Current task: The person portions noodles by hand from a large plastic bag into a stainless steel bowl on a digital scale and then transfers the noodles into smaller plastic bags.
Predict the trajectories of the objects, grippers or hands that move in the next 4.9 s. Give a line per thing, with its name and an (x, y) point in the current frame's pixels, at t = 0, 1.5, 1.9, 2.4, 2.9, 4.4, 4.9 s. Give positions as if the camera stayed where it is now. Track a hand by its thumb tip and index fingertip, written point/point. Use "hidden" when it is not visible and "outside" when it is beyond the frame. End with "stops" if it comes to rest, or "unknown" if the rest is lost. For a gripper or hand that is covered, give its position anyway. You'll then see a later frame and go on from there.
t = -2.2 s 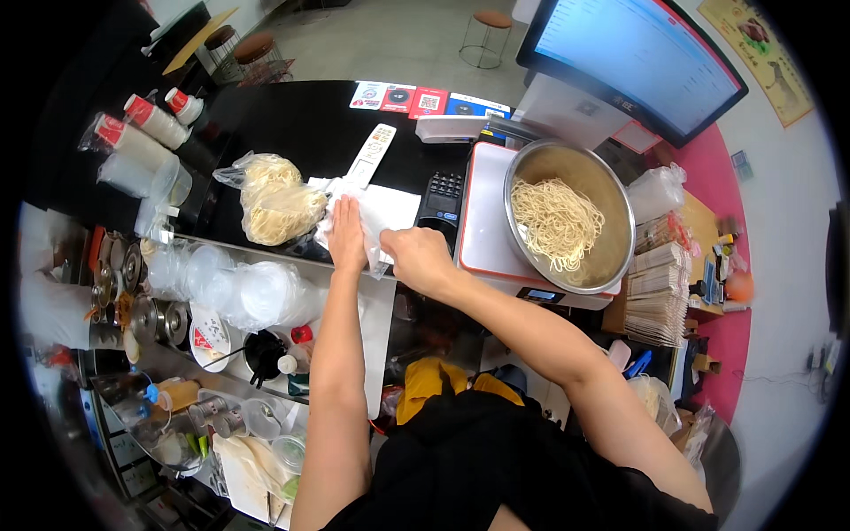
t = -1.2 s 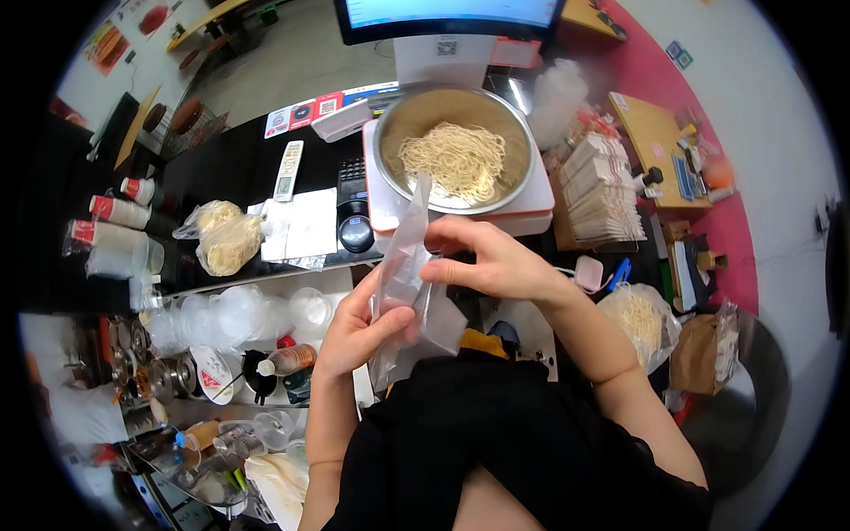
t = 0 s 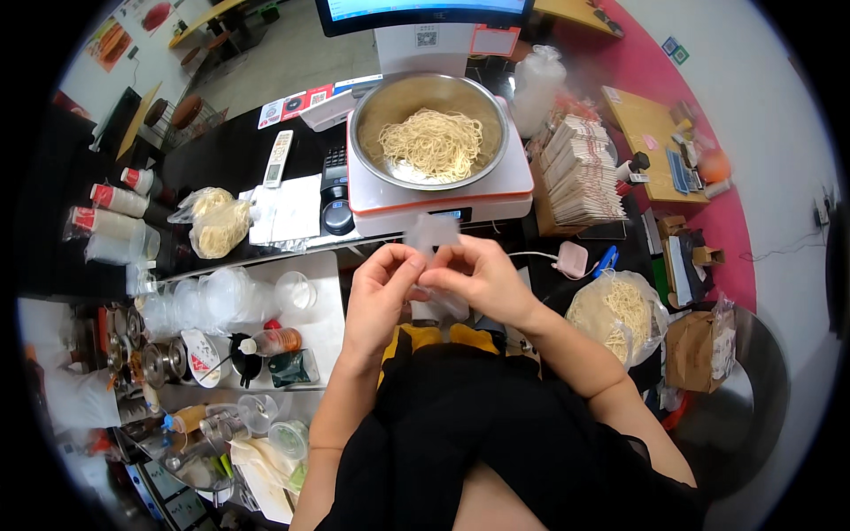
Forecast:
small clear plastic bag: (433, 259) (441, 243) (428, 236) (446, 280) (429, 146) (423, 136) (430, 139)
portion of yellow noodles: (432, 143) (432, 143) (432, 143) (432, 143) (432, 143) (426, 127) (433, 134)
left hand: (416, 258)/(421, 260) (434, 238)/(433, 234) (360, 229)/(372, 223) (362, 244)/(413, 234) (406, 126)/(406, 111) (412, 113)/(415, 122) (416, 99)/(402, 99)
right hand: (430, 279)/(436, 277) (444, 219)/(453, 232) (505, 185)/(501, 199) (522, 178)/(532, 200) (462, 160)/(459, 139) (447, 104)/(438, 111) (449, 145)/(455, 144)

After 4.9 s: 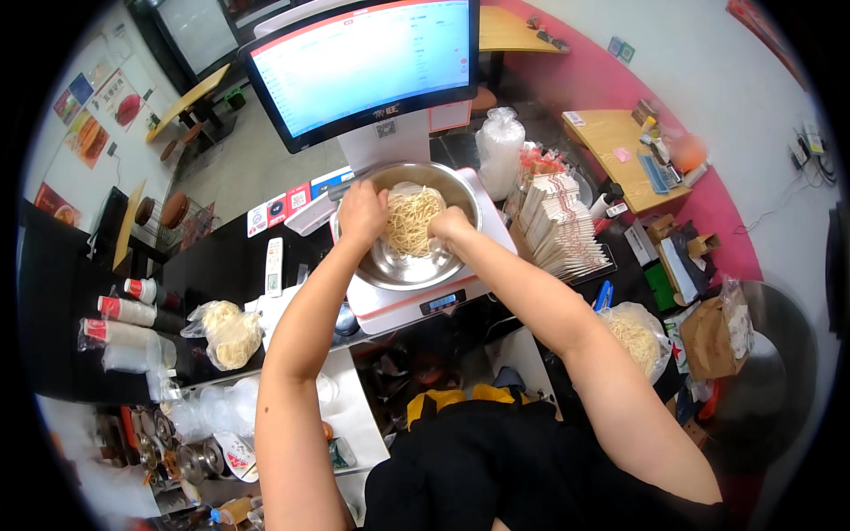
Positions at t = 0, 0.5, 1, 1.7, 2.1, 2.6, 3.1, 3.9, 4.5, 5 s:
small clear plastic bag: (410, 219) (403, 207) (412, 224) (407, 235) (393, 242) (390, 247) (365, 234) (272, 347) stops
portion of yellow noodles: (412, 220) (403, 209) (415, 230) (406, 237) (392, 245) (391, 249) (369, 242) (277, 350) stops
left hand: (387, 196)/(375, 198) (364, 174)/(366, 185) (359, 198)/(360, 205) (359, 196)/(368, 197) (363, 206)/(373, 203) (360, 200)/(368, 199) (359, 179)/(365, 184) (205, 265)/(202, 265) (466, 307)/(478, 289) (586, 382)/(612, 368)
right hand: (428, 230)/(434, 227) (431, 176)/(428, 184) (439, 165)/(440, 167) (455, 186)/(447, 180) (416, 239)/(415, 237) (427, 187)/(423, 178) (352, 170)/(354, 163) (639, 362)/(636, 356) (620, 338)/(624, 338) (586, 358)/(606, 325)

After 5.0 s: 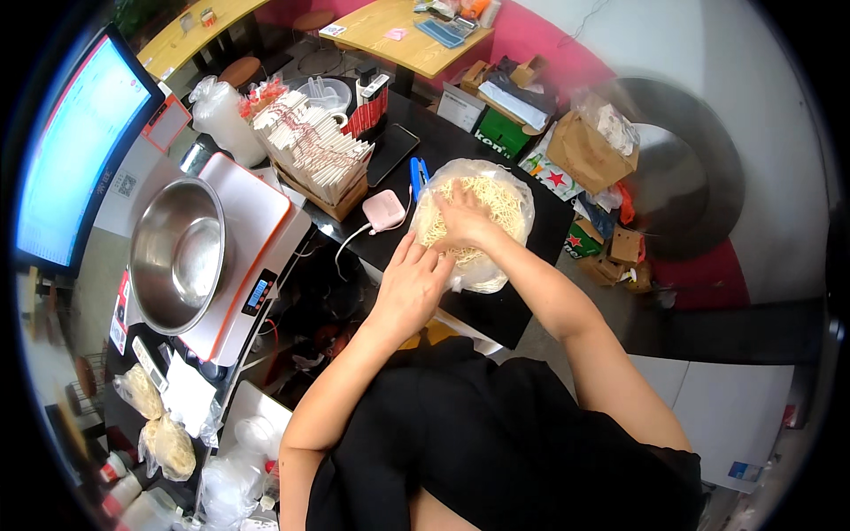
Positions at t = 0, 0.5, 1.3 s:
left hand: (438, 281)/(455, 251) (429, 277)/(438, 267) (430, 279)/(443, 266)
right hand: (441, 247)/(442, 201) (491, 215)/(493, 192) (497, 222)/(491, 197)

